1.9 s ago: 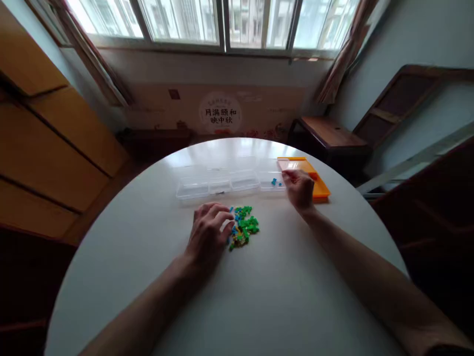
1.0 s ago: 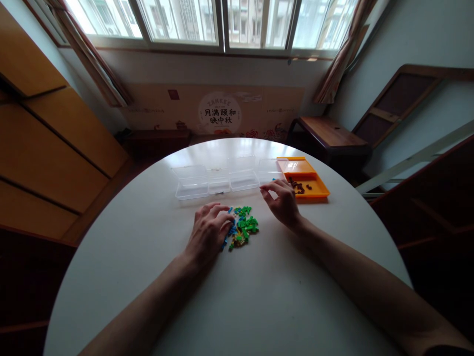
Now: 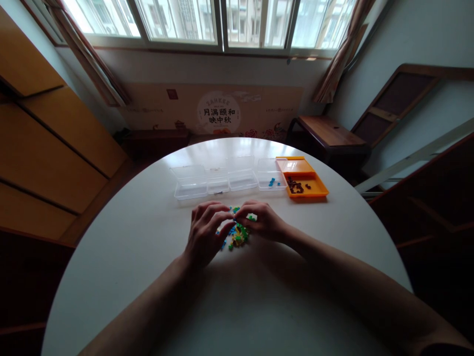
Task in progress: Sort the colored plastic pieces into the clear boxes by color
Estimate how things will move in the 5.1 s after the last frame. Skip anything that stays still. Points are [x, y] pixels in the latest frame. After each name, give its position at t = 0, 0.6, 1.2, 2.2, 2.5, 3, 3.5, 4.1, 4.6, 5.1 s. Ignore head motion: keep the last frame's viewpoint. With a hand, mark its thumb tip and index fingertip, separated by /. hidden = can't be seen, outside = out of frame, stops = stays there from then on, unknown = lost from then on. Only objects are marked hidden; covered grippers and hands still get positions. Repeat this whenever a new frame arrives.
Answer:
green plastic piece: hidden hidden hidden hidden hidden hidden hidden [233, 220] [242, 200] [244, 180]
left hand: [233, 222]/[233, 219] [230, 220]/[231, 219] [230, 223]/[234, 226] [234, 223]/[233, 221] [232, 221]/[233, 220] [234, 227]/[242, 222] [235, 227]/[236, 229] [232, 220]/[231, 221] [228, 218]/[230, 218] [234, 227]/[241, 220]
right hand: [238, 220]/[235, 223] [278, 176]/[275, 176] [268, 185]/[264, 185] [255, 195]/[253, 196] [280, 176]/[276, 173] [268, 185]/[264, 183] [253, 199]/[248, 199] [235, 224]/[232, 226] [245, 203]/[242, 206] [249, 177]/[246, 177]

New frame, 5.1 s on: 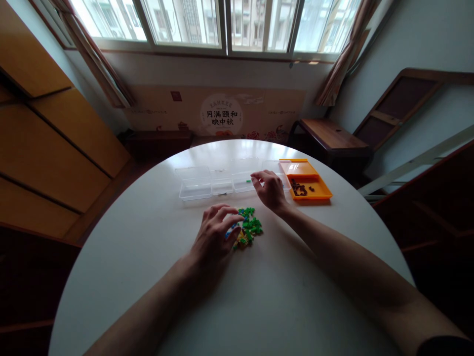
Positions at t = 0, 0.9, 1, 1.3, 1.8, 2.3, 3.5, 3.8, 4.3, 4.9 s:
green plastic piece: hidden hidden hidden hidden hidden [241, 219] [253, 183] stops
left hand: [238, 227]/[245, 221] [240, 227]/[244, 224] [238, 226]/[243, 223] [233, 221]/[237, 219] [235, 226]/[237, 225] [237, 223]/[239, 223] [240, 228]/[246, 214] [236, 223]/[242, 219] [233, 218]/[235, 220] [232, 215]/[233, 215]
right hand: [253, 177]/[250, 177] [253, 194]/[249, 194] [251, 200]/[247, 201] [252, 218]/[248, 219] [249, 220]/[248, 222] [246, 223]/[243, 223] [257, 187]/[254, 186] [255, 193]/[251, 193] [245, 206]/[241, 206] [236, 217]/[235, 215]

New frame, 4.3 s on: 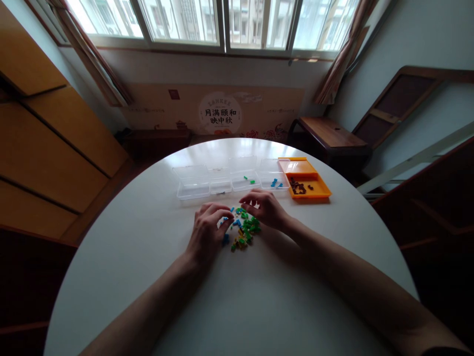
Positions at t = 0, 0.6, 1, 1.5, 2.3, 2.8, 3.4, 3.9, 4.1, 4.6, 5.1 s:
tiny green plastic piece: [233, 217] [233, 213] [240, 186] [245, 178] [245, 178] [245, 178] hidden hidden hidden hidden hidden
tiny green plastic piece: hidden hidden hidden hidden [230, 224] [232, 217] [250, 177] stops
left hand: [232, 218]/[234, 219] [230, 215]/[231, 214] [231, 217]/[232, 216] [223, 227]/[230, 222] [217, 219]/[222, 218] [220, 219]/[224, 218] [227, 221]/[232, 216] [230, 220]/[233, 212] [231, 219]/[234, 212] [233, 222]/[234, 222] [233, 222]/[233, 224]
right hand: [243, 206]/[240, 205] [234, 217]/[234, 215] [242, 187]/[240, 186] [253, 187]/[251, 186] [235, 229]/[234, 232] [235, 217]/[235, 220] [254, 178]/[251, 179] [245, 212]/[235, 212] [245, 217]/[234, 217] [247, 219]/[240, 223] [245, 222]/[238, 223]

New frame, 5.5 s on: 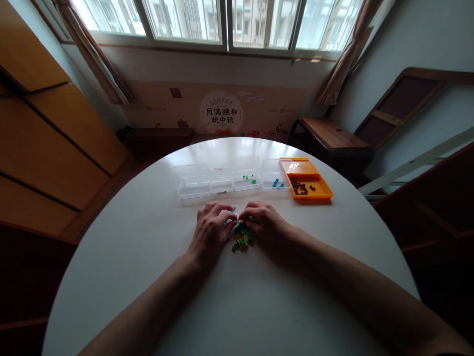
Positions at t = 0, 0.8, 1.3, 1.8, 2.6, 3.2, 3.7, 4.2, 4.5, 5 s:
green plastic piece: [240, 221] [239, 213] [252, 179] [252, 179] [252, 179] [252, 179] [252, 179] [252, 179] [252, 179] hidden
green plastic piece: hidden hidden hidden hidden hidden hidden [238, 219] [237, 219] [242, 201] [248, 178]
left hand: [235, 220]/[237, 221] [233, 215]/[234, 215] [236, 220]/[237, 219] [232, 221]/[237, 219] [243, 238]/[250, 235] [242, 239]/[249, 236] [236, 220]/[236, 222] [235, 219]/[235, 222] [231, 216]/[231, 216] [218, 209]/[222, 208]
right hand: [246, 221]/[239, 221] [242, 214]/[242, 214] [255, 173]/[252, 172] [253, 210]/[247, 213] [254, 207]/[248, 207] [251, 210]/[246, 211] [240, 219]/[240, 222] [239, 222]/[236, 221] [243, 203]/[241, 203] [251, 188]/[247, 184]

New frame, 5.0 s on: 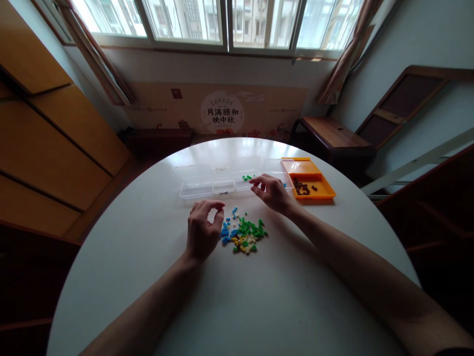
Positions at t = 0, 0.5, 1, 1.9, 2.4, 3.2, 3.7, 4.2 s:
blue plastic piece: [235, 210] [234, 210] [246, 204] hidden hidden hidden hidden hidden
left hand: [220, 210]/[224, 208] [220, 210]/[224, 209] [224, 211]/[226, 211] [230, 217]/[229, 221] [236, 217]/[236, 217] [237, 217]/[235, 216] [225, 215]/[231, 214] [225, 216]/[232, 214]
right hand: [253, 188]/[249, 185] [238, 210]/[232, 212] [249, 205]/[246, 209] [266, 191]/[262, 191] [241, 220]/[237, 222] [282, 173]/[280, 171] [264, 196]/[261, 196] [259, 226]/[252, 226]

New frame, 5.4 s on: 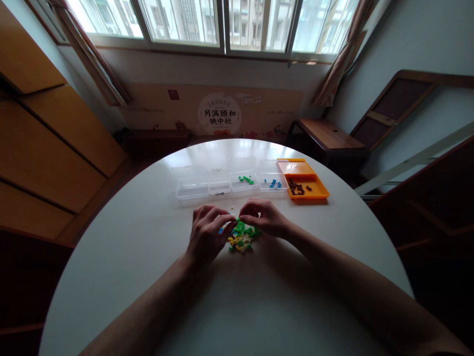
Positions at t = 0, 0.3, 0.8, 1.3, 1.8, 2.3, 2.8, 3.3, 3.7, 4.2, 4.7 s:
green plastic piece: [236, 220] [234, 216] [229, 198] [236, 180] stops
yellow plastic piece: hidden hidden hidden hidden hidden [237, 245] [236, 223] [227, 211] [189, 185] hidden hidden
left hand: [235, 222]/[234, 222] [233, 216]/[232, 216] [228, 199]/[227, 199] [233, 173]/[231, 173] [216, 204]/[221, 205] [214, 209]/[218, 213] [230, 223]/[230, 219] [225, 213]/[224, 214] [189, 183]/[189, 182] [199, 194]/[201, 194] [210, 200]/[211, 202]
right hand: [241, 219]/[241, 219] [249, 205]/[249, 207] [250, 204]/[250, 206] [250, 205]/[249, 207] [248, 211]/[245, 210] [240, 256]/[241, 251] [238, 226]/[238, 227] [238, 216]/[237, 216] [240, 212]/[238, 212] [236, 250]/[228, 248] [239, 236]/[238, 241]

